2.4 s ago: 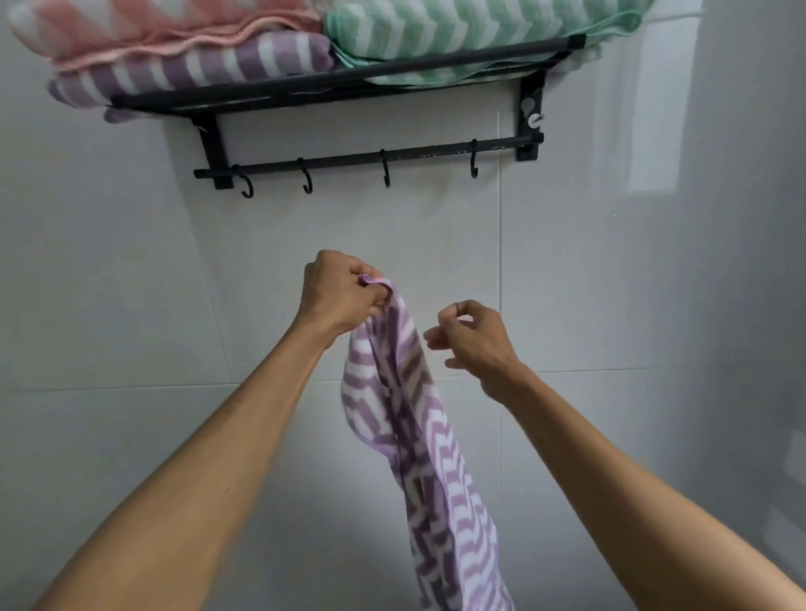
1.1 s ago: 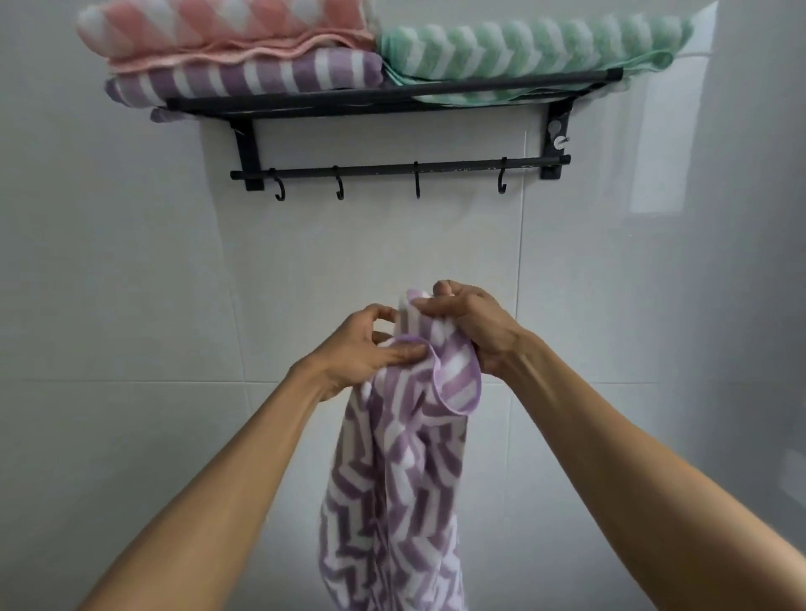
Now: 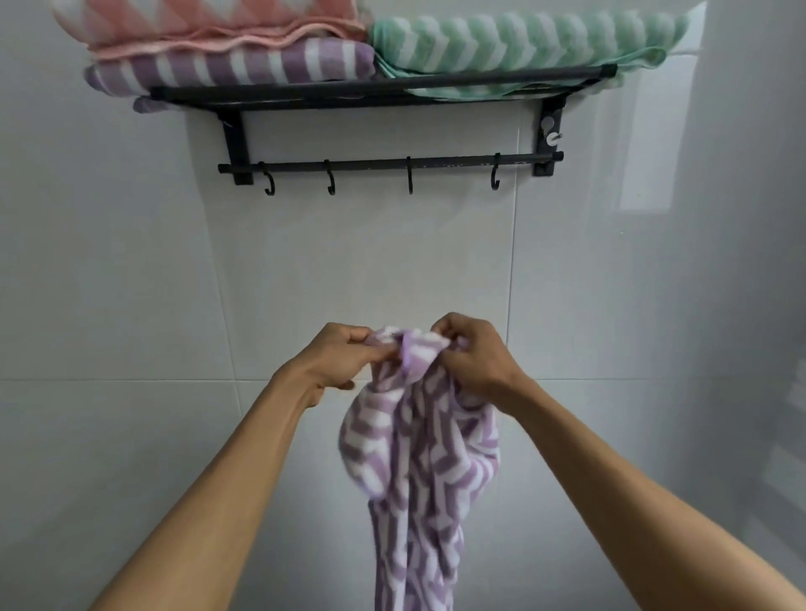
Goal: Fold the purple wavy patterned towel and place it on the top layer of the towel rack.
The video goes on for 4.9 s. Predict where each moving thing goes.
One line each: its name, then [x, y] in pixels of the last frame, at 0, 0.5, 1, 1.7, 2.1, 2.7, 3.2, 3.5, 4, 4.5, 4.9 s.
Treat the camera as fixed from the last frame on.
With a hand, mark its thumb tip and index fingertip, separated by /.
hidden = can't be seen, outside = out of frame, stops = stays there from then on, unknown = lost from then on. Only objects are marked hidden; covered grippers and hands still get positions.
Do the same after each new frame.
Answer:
purple and white zigzag towel: [422, 460] [441, 451] [447, 450] [470, 455] [481, 453] [454, 471] [439, 466] [446, 475] [442, 477] [366, 465] [368, 443]
left hand: [400, 346]/[398, 352] [397, 366]/[407, 351] [405, 372]/[407, 339] [432, 363]/[452, 377] [401, 348]/[402, 344] [406, 358]/[389, 326] [390, 333]/[356, 313] [388, 346]/[391, 343] [350, 341]/[362, 330] [258, 331]/[281, 321] [224, 296]/[241, 290]
right hand: [444, 353]/[433, 348] [463, 323]/[440, 326] [466, 303]/[467, 323] [472, 284]/[469, 291] [481, 336]/[480, 340] [392, 344]/[434, 365] [397, 343]/[392, 353] [397, 340]/[398, 346] [415, 369]/[440, 366] [462, 405]/[517, 418] [481, 307]/[487, 302]

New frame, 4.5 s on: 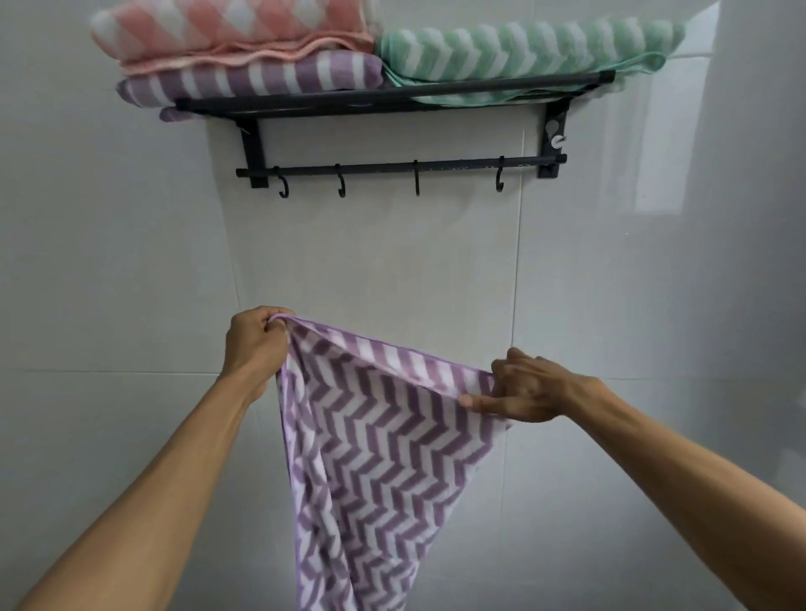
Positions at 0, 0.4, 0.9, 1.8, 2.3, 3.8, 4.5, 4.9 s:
purple and white zigzag towel: [371, 454] [374, 433] [426, 445] [481, 470] [428, 500] [415, 587] [399, 577] [424, 573]
left hand: [273, 326]/[294, 317] [242, 294]/[258, 288] [299, 289]/[293, 286] [405, 449]/[387, 452] [312, 433]/[330, 432] [326, 478]/[321, 479] [286, 414]/[283, 415] [294, 401]/[278, 401]
right hand: [463, 399]/[518, 413] [482, 306]/[489, 301] [547, 271]/[552, 265] [594, 436]/[567, 432] [526, 413]/[507, 428] [517, 431]/[504, 433] [506, 440]/[499, 441] [533, 383]/[543, 373]

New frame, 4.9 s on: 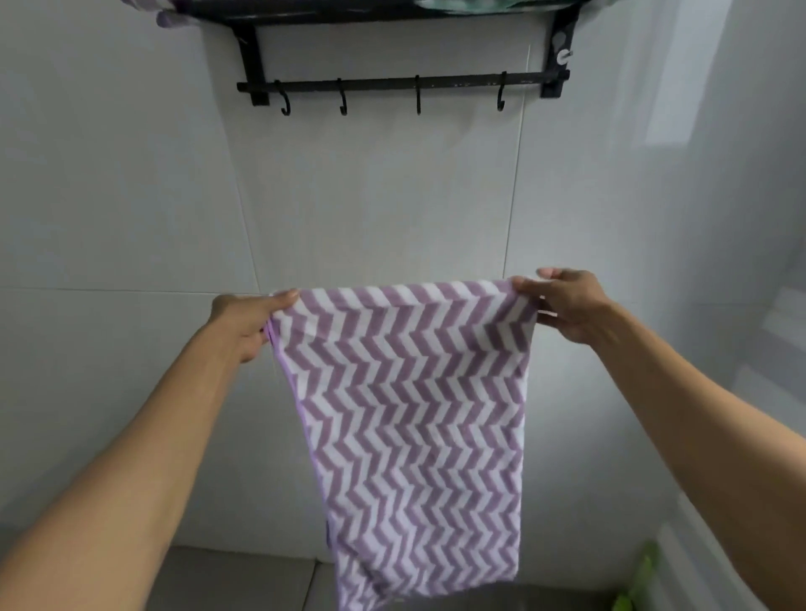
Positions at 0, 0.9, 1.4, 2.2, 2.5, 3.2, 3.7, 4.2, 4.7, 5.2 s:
purple and white zigzag towel: [413, 428] [426, 413] [430, 437] [403, 420] [417, 403] [412, 441] [410, 372] [400, 420] [403, 404] [399, 392]
left hand: [304, 295]/[289, 299] [325, 275]/[311, 271] [337, 318]/[321, 297] [320, 361]/[315, 371] [330, 357]/[321, 369] [317, 339]/[290, 337] [313, 293]/[283, 281] [317, 329]/[297, 315] [321, 369]/[309, 335] [323, 335]/[313, 343]
right hand: [513, 283]/[524, 276] [548, 264]/[555, 266] [543, 290]/[547, 280] [489, 363]/[494, 366] [497, 369]/[491, 361] [503, 337]/[498, 348] [507, 268]/[530, 278] [507, 313]/[512, 307] [506, 352]/[499, 322] [494, 354]/[490, 340]

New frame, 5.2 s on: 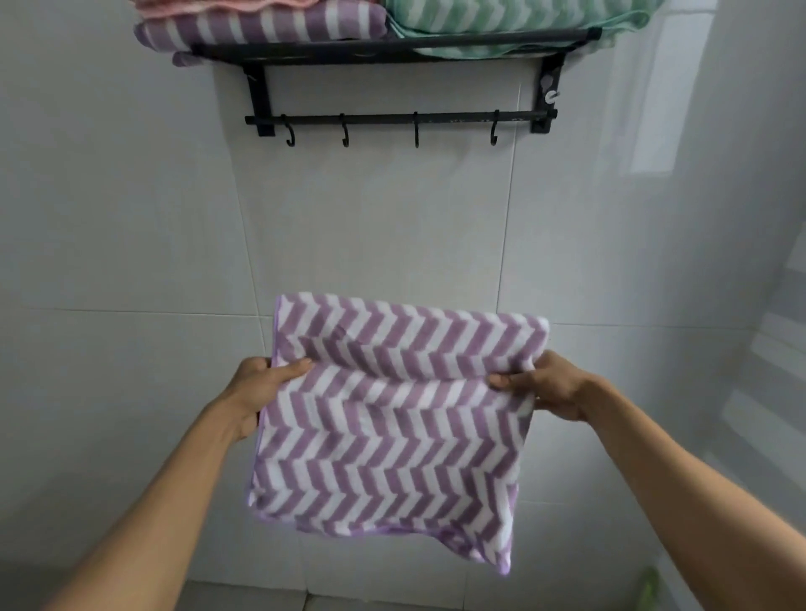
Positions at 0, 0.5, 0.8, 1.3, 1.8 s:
purple and white zigzag towel: [398, 418] [399, 469] [393, 438] [382, 304] [392, 339]
left hand: [324, 361]/[313, 369] [316, 402]/[312, 411] [318, 404]/[314, 374] [238, 256]/[263, 256] [252, 318]/[258, 324]
right hand: [490, 381]/[486, 366] [488, 397]/[468, 406] [487, 398]/[472, 393] [508, 274]/[507, 256] [515, 315]/[501, 313]

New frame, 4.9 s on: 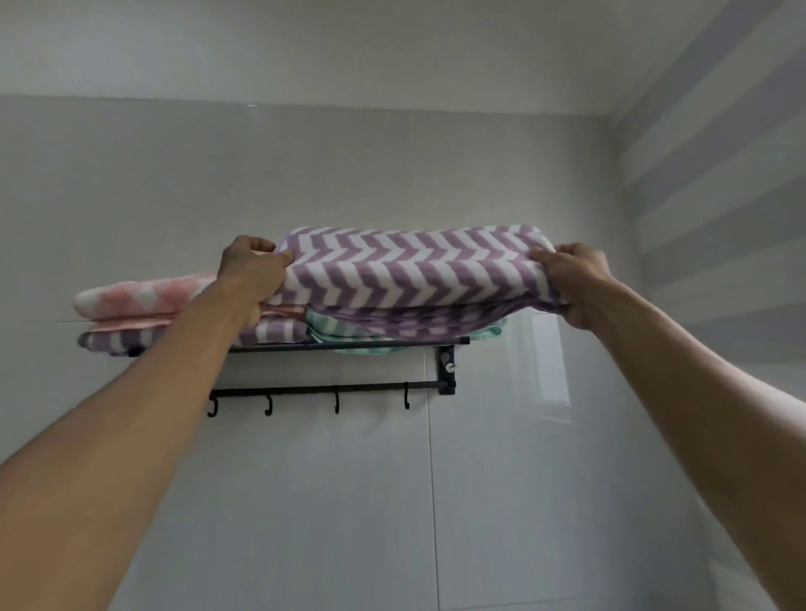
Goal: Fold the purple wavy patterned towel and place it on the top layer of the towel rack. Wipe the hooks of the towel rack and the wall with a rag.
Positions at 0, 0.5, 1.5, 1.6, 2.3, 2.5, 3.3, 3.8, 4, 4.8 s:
purple and white zigzag towel: [416, 275] [407, 258] [398, 292] [399, 292] [399, 292] [400, 294] [413, 282] stops
left hand: [291, 244]/[277, 242] [324, 240]/[318, 239] [389, 245]/[362, 273] [396, 257]/[372, 278] [378, 258]/[365, 260] [374, 263]/[362, 271] [422, 478]/[422, 496] outside outside outside
right hand: [525, 250]/[535, 258] [495, 248]/[492, 245] [455, 247]/[457, 254] [440, 267]/[441, 270] [436, 288]/[437, 275] [434, 296]/[435, 280] [554, 590]/[537, 516] unknown

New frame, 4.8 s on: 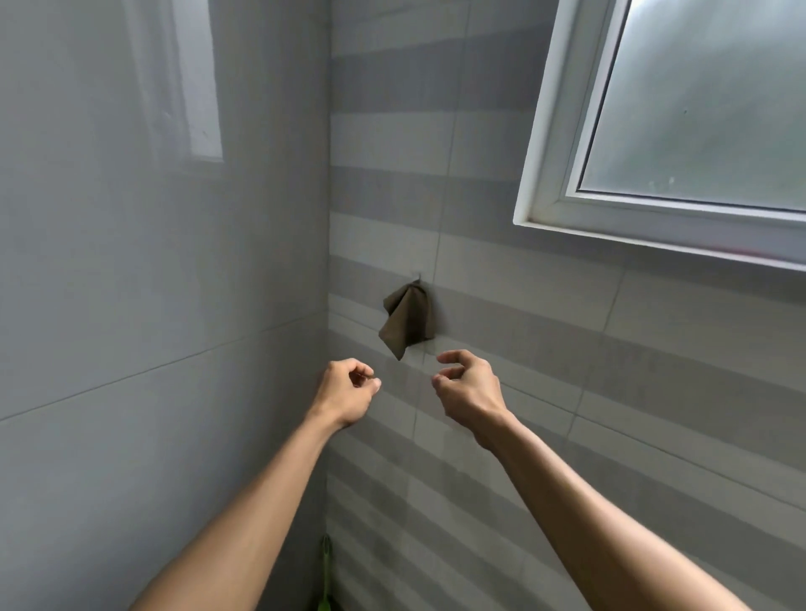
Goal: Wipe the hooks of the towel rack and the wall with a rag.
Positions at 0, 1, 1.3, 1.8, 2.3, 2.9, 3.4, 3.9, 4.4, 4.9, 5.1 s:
brown rag: [407, 319] [365, 318] [263, 355] outside outside outside outside outside outside outside outside
left hand: [377, 382]/[372, 379] [340, 296]/[346, 298] [217, 310]/[219, 333] outside outside outside unknown
right hand: [440, 377]/[437, 360] [389, 294]/[385, 302] [295, 319]/[292, 325] outside unknown

